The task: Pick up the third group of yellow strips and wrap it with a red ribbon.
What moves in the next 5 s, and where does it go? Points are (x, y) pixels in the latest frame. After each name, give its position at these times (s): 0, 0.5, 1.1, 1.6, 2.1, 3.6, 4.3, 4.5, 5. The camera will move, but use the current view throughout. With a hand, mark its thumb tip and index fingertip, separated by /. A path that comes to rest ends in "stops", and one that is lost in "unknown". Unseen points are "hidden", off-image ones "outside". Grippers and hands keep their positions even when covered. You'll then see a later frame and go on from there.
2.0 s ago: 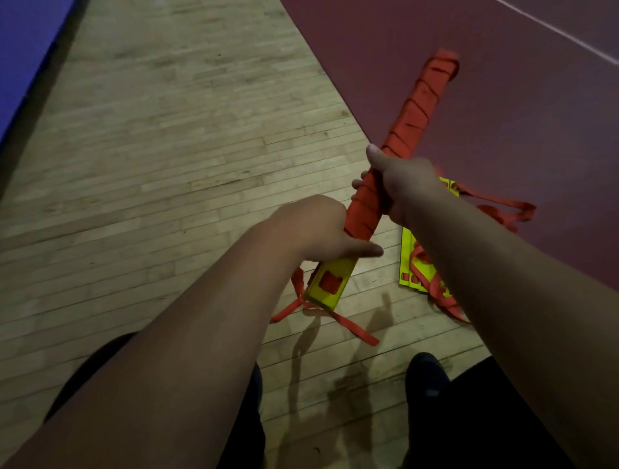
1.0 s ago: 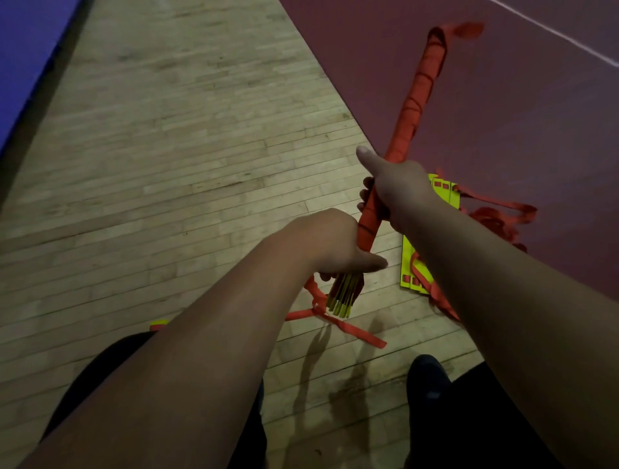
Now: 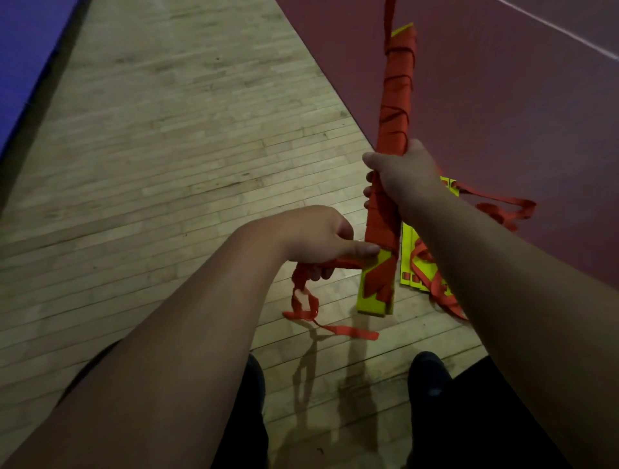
bundle of yellow strips wrapped in red ribbon: (391, 169) (395, 175) (388, 176) (386, 168) (385, 160) (363, 151) (359, 155) (359, 152) (369, 161)
left hand: (379, 245)/(344, 261) (341, 266)/(328, 257) (344, 245)/(334, 250) (387, 235)/(340, 244) (353, 222)/(337, 227) (355, 213)/(337, 228) (359, 248)/(353, 257) (357, 239)/(348, 250) (379, 257)/(348, 266)
right hand: (365, 156)/(383, 155) (372, 169)/(391, 157) (366, 161)/(379, 156) (382, 131)/(386, 145) (371, 133)/(373, 146) (341, 154)/(342, 156) (344, 152)/(341, 168) (342, 151)/(335, 151) (348, 163)/(356, 169)

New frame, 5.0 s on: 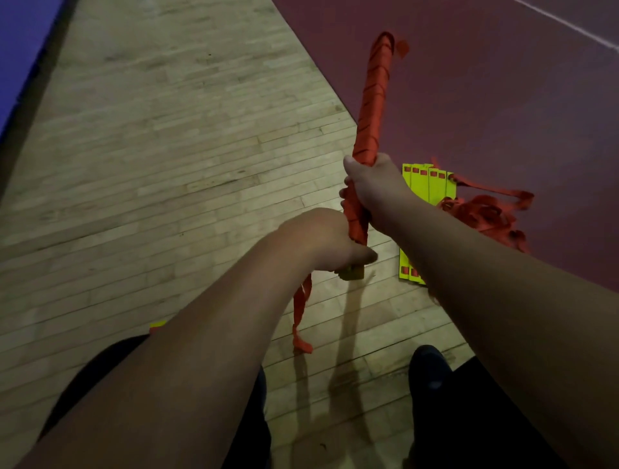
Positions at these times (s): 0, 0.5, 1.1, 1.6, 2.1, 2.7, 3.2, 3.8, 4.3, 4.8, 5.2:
bundle of yellow strips wrapped in red ribbon: (366, 155) (369, 145) (384, 142) (383, 138) (384, 126) (385, 147) (390, 144) (379, 156) (372, 160) (380, 174) (383, 177)
left hand: (378, 253)/(347, 262) (357, 244)/(345, 253) (364, 225)/(342, 248) (368, 258)/(339, 257) (352, 245)/(338, 257) (372, 239)/(356, 265) (354, 255)/(328, 268) (364, 257)/(333, 263) (363, 258)/(340, 265) (364, 299)/(346, 268) (373, 285)/(350, 266)
right hand: (344, 158)/(353, 164) (343, 147)/(343, 148) (353, 151)/(363, 148) (355, 154)/(363, 154) (357, 131)/(360, 138) (379, 129)/(366, 146) (361, 149)/(376, 153) (371, 134)/(355, 154) (354, 146)/(356, 168) (359, 155)/(367, 177) (362, 158)/(369, 180)

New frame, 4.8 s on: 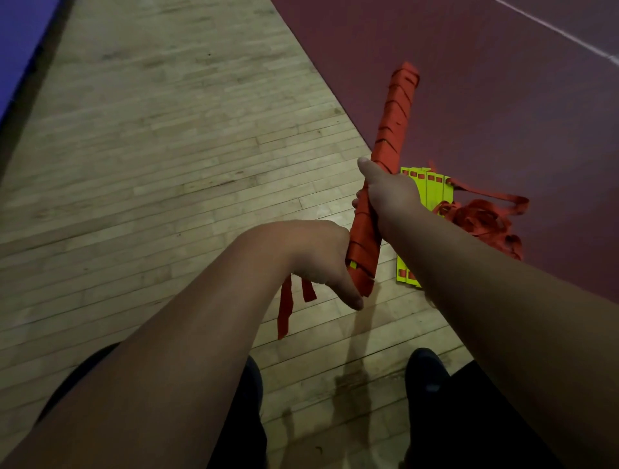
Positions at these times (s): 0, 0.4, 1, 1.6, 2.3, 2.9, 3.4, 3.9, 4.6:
bundle of yellow strips wrapped in red ribbon: (381, 178) (384, 181) (385, 149) (380, 148) (367, 162) (368, 171) (374, 178) (377, 181) (386, 180)
left hand: (364, 302)/(346, 270) (373, 288)/(350, 268) (360, 283)/(341, 256) (365, 256)/(332, 257) (363, 271)/(328, 274) (380, 260)/(340, 273) (370, 276)/(325, 264) (371, 254)/(355, 255) (373, 265)/(332, 256)
right hand: (360, 159)/(368, 180) (363, 161)/(369, 183) (358, 140)/(356, 146) (352, 163)/(363, 158) (340, 157)/(346, 161) (363, 136)/(357, 154) (349, 159)/(370, 165) (385, 131)/(363, 145) (367, 145)/(375, 170)

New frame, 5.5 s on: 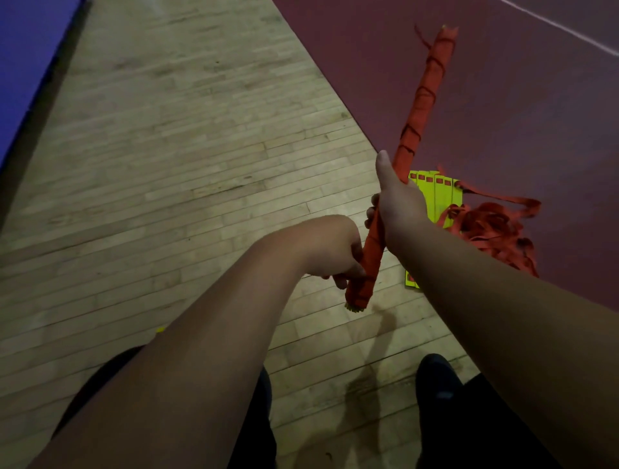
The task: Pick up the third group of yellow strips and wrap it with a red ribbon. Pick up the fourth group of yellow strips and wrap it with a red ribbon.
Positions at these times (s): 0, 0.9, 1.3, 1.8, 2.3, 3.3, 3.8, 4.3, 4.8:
bundle of yellow strips wrapped in red ribbon: (399, 172) (400, 189) (388, 191) (324, 179) (216, 204) (200, 369) (200, 376) hidden hidden
left hand: (365, 270)/(357, 274) (348, 253)/(336, 238) (317, 236)/(319, 227) (235, 246)/(224, 222) (90, 324)/(89, 299) outside/(162, 457) (148, 444)/(147, 445) (159, 293)/(170, 296) (436, 168)/(437, 178)
right hand: (383, 152)/(380, 180) (367, 183)/(377, 187) (364, 197)/(364, 197) (275, 189)/(277, 194) (120, 224)/(146, 235) (160, 431)/(154, 431) (134, 401)/(134, 409) (154, 246)/(150, 248) (483, 152)/(465, 151)

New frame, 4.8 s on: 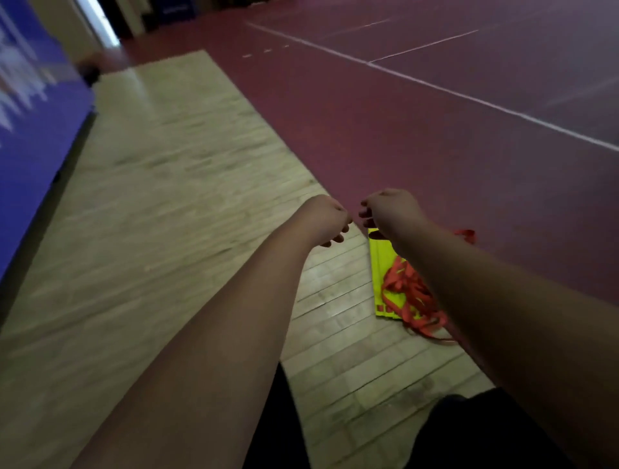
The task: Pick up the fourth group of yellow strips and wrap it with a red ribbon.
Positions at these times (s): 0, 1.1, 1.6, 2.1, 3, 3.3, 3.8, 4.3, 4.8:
yellow strips with loose red ribbon: (389, 271) (389, 271) (389, 271) (390, 269) (386, 280) (381, 283) (357, 237) (370, 188) (332, 198)
right hand: (369, 206)/(360, 206) (424, 283)/(422, 283) (397, 315)/(387, 306) (422, 301)/(435, 297) (394, 292)/(402, 310) (380, 277)/(382, 294) (337, 227)/(350, 248) (342, 206)/(346, 216) (333, 229)/(323, 223)

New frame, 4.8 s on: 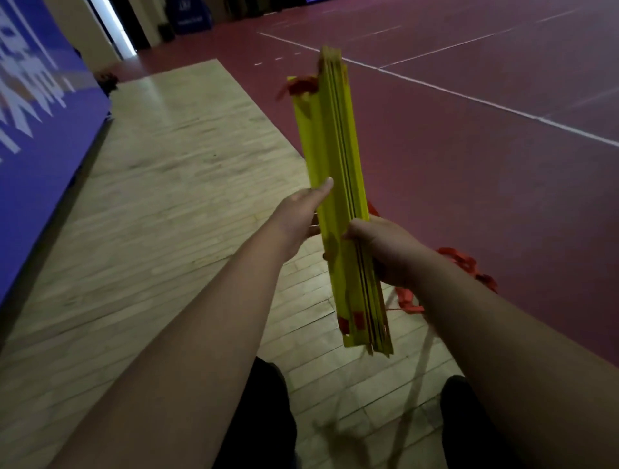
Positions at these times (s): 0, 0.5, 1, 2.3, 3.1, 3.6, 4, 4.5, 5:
yellow strips with loose red ribbon: (343, 203) (330, 228) (334, 234) (348, 240) (351, 252) (353, 259) (353, 255) (356, 261) (363, 270)
left hand: (333, 178)/(332, 194) (324, 189)/(317, 201) (330, 202)/(333, 203) (347, 189)/(340, 198) (328, 193)/(332, 205) (320, 193)/(330, 205) (313, 191)/(291, 182) (261, 185)/(270, 189) (268, 199)/(264, 196)
right hand: (345, 235)/(334, 228) (323, 225)/(340, 225) (338, 217)/(339, 229) (340, 211)/(339, 225) (338, 218)/(340, 231) (335, 220)/(336, 235) (334, 250)/(346, 238) (344, 267)/(351, 257) (351, 275)/(344, 269)

